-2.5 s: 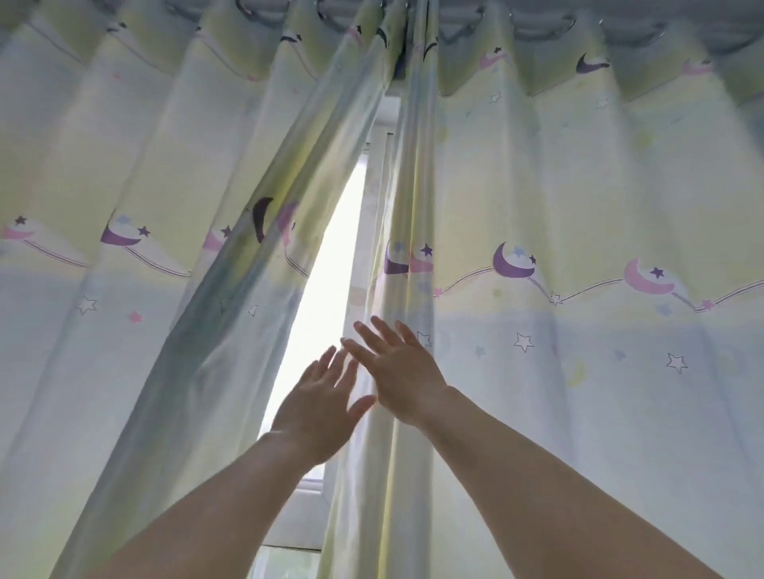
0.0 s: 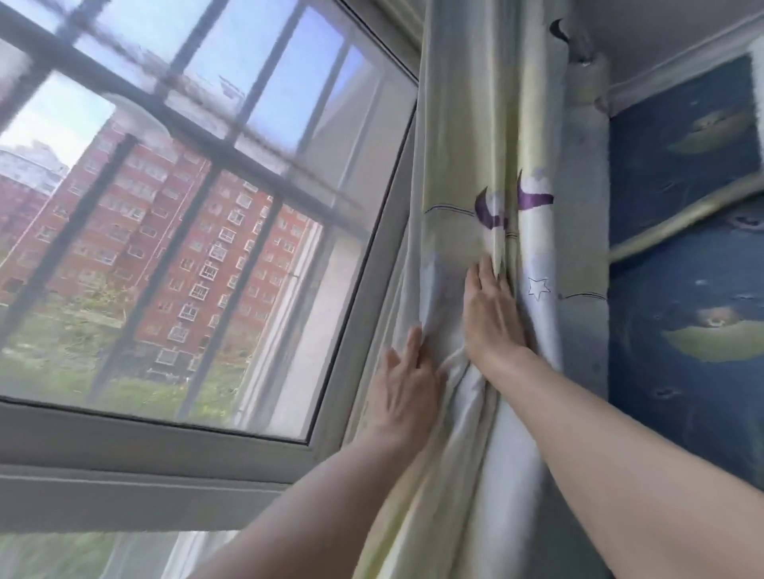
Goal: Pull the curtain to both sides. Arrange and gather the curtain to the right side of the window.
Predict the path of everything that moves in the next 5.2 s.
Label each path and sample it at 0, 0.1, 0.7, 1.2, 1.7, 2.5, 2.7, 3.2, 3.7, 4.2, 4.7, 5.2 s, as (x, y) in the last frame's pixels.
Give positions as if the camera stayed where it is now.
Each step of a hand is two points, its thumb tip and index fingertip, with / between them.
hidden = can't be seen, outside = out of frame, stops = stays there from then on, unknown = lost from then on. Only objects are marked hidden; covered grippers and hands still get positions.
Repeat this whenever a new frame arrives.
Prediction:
pastel moon-and-star curtain panel: (501, 263) (511, 275) (488, 258) (506, 272) (570, 330) (562, 327) (547, 310) (564, 338) (547, 319) (589, 331) (589, 331) hidden
left hand: (437, 367)/(426, 346) (465, 369)/(438, 340) (439, 353)/(413, 308) (493, 385)/(456, 322) (564, 416)/(536, 372) (571, 411)/(524, 360) (577, 409)/(517, 350) (591, 576)/(523, 466) (597, 503)/(507, 420) (553, 501)/(496, 405) (177, 362)/(159, 246) unknown
right hand: (481, 304)/(481, 264) (471, 314)/(483, 284) (425, 282)/(439, 237) (509, 303)/(493, 253) (573, 345)/(559, 317) (545, 327)/(602, 288) (544, 308)/(574, 265) (552, 461)/(539, 420) (528, 404)/(515, 366) (488, 384)/(475, 336) (240, 242)/(275, 184) unknown

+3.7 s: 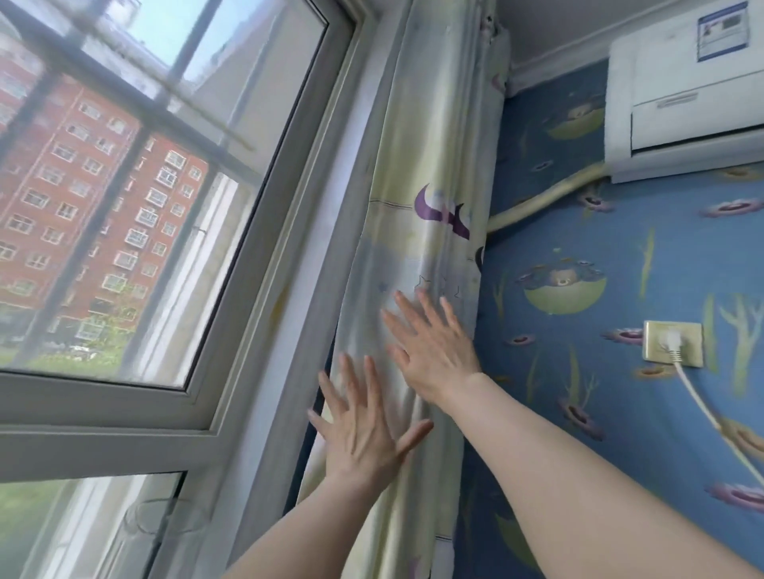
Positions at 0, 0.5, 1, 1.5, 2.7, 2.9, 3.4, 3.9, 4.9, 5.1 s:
pastel moon-and-star curtain panel: (412, 269) (441, 278) (441, 278) hidden hidden hidden hidden hidden hidden hidden
left hand: (432, 418)/(371, 357) (397, 419)/(361, 344) outside unknown
right hand: (390, 343)/(385, 311) (350, 323)/(347, 282) (37, 147)/(91, 87) unknown

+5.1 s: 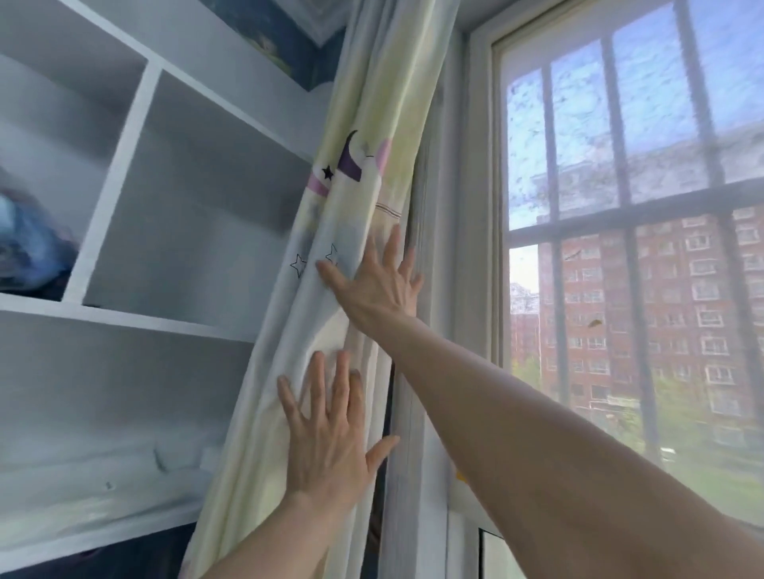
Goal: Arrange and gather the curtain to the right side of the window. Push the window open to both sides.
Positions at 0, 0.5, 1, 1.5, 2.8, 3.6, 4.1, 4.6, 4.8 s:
pastel moon-and-star curtain panel: (334, 269) (349, 257) (331, 284) (337, 283) (363, 269) (363, 269) hidden hidden hidden
left hand: (390, 426)/(344, 373) (377, 437)/(356, 359) (292, 379)/(316, 358) (345, 417)/(331, 370) outside/(436, 414) unknown
right hand: (323, 262)/(369, 223) (335, 243)/(394, 204) (318, 282)/(320, 260) (305, 292)/(338, 257) (491, 344)/(492, 279) unknown

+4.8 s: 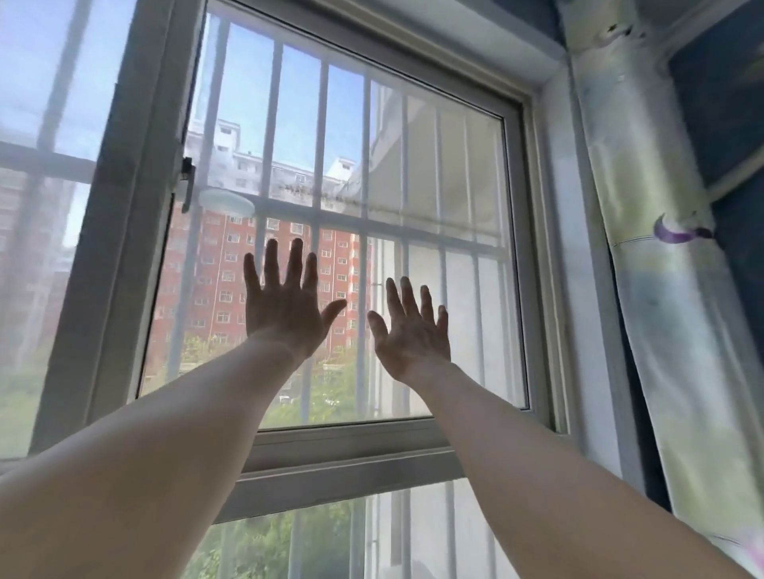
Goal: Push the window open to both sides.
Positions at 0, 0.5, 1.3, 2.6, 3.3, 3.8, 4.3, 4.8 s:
gray-framed sliding window sash: (352, 233) (352, 233) (352, 233) (342, 248) (340, 252) (289, 251) (262, 235) (219, 236)
left hand: (348, 294)/(314, 244) (480, 305)/(466, 270) (515, 292)/(544, 280) (428, 273)/(464, 268) (430, 274)/(461, 266) (389, 273)/(417, 261) (361, 274)/(387, 267) (297, 262)/(327, 256)
right hand: (375, 310)/(391, 276) (496, 315)/(506, 290) (510, 328)/(522, 310) (448, 339)/(457, 299) (445, 341)/(452, 302) (395, 342)/(405, 300) (358, 330)/(379, 297) (302, 343)/(315, 291)

